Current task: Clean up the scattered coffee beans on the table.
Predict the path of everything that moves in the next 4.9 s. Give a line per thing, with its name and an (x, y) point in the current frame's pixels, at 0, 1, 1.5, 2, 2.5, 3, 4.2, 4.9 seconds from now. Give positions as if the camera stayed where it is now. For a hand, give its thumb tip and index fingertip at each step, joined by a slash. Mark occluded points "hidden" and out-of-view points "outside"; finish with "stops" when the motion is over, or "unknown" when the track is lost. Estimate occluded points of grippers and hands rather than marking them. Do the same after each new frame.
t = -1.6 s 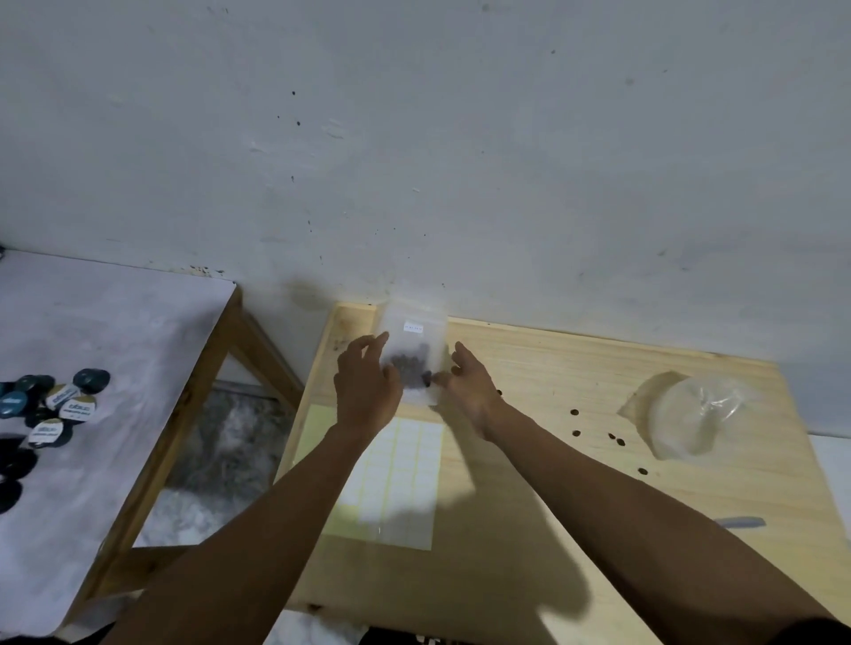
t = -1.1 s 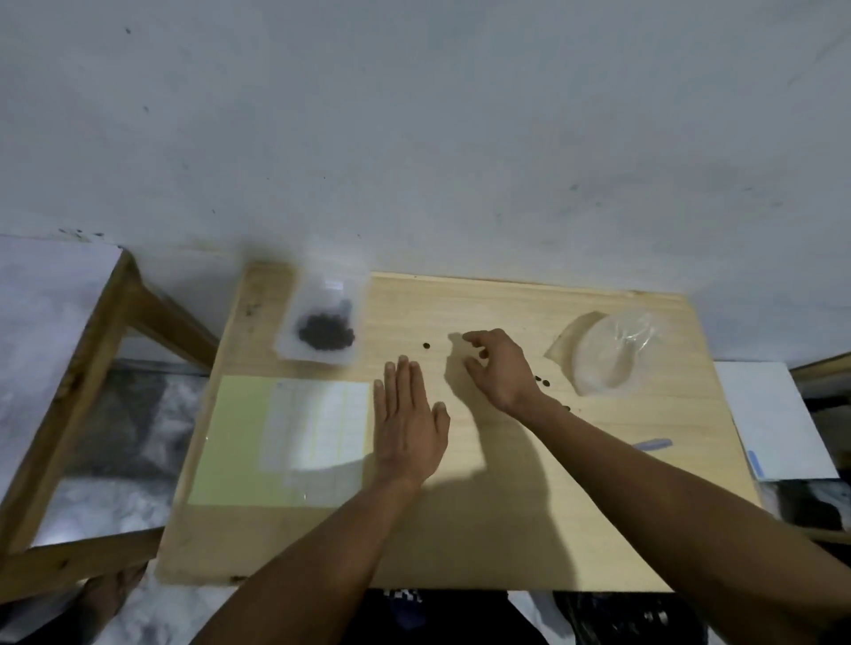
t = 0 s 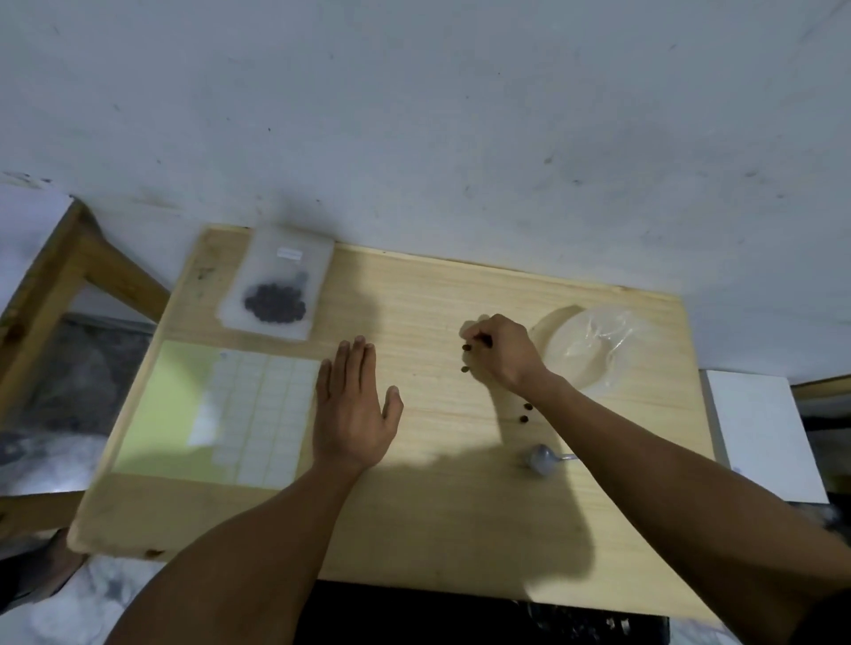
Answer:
loose coffee beans: (484, 340) (463, 362) (501, 399) (512, 368) (535, 404) (532, 405) (562, 478) hidden
left hand: (390, 390)/(363, 351) (391, 391)/(365, 352) (392, 390)/(366, 353) (391, 391)/(366, 352) (392, 391)/(367, 353) (392, 392)/(368, 352) (390, 391)/(364, 353) (395, 400)/(394, 363)
right hand: (477, 348)/(468, 350) (455, 374)/(451, 376) (487, 381)/(493, 390) (512, 374)/(499, 378) (531, 385)/(531, 384) (537, 412)/(526, 413) (546, 479)/(535, 473) (565, 456)/(561, 467)

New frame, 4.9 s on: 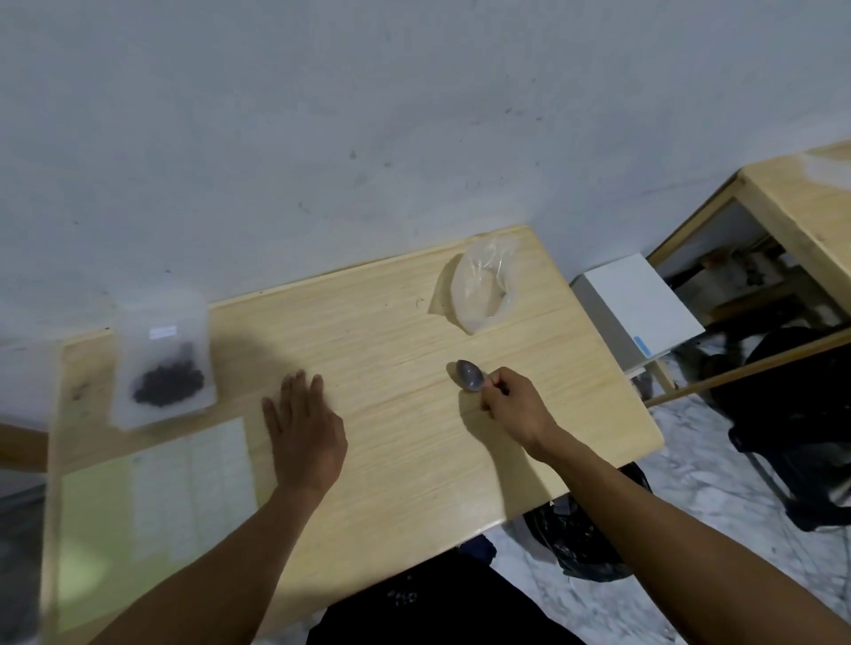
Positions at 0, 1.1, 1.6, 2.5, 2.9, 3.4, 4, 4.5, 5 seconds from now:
empty clear plastic bag: (484, 283) (484, 283) (484, 283) (484, 283) (484, 283) (484, 283) (484, 283) (484, 283) (540, 314)
metal spoon: (481, 382) (497, 393) stops
left hand: (329, 417)/(314, 385) (396, 367)/(378, 343) (395, 368)/(379, 344) (441, 409)/(427, 373) (442, 407)/(425, 369) (441, 406)/(423, 368) (443, 405)/(426, 369) stops
right hand: (486, 387)/(487, 398) (512, 292)/(503, 289) (519, 303)/(514, 305) (652, 519)/(640, 512) (675, 532)/(672, 530) (688, 483)/(668, 480) (531, 314)/(528, 298) (466, 295)/(461, 282) (569, 313)/(570, 291)

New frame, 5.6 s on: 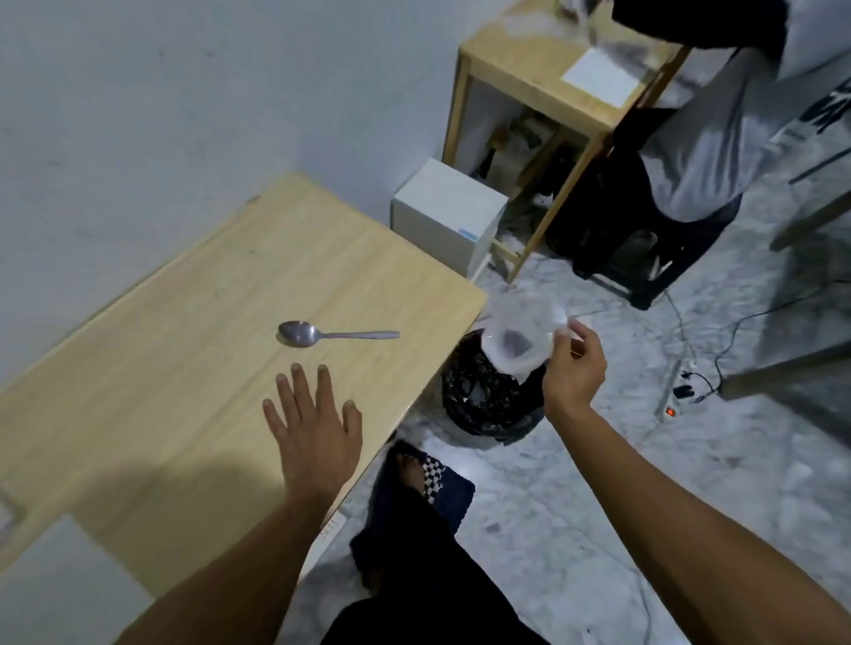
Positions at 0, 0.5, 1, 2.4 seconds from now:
empty clear plastic bag: (523, 334) (513, 359) hidden hidden
metal spoon: (332, 335) (332, 335) (332, 335) (241, 251)
left hand: (346, 408)/(319, 375) (342, 411)/(317, 373) (343, 406)/(316, 375) (203, 423)/(164, 405)
right hand: (568, 330)/(567, 323) (535, 362)/(541, 355) (437, 309)/(432, 299) (258, 258)/(255, 258)

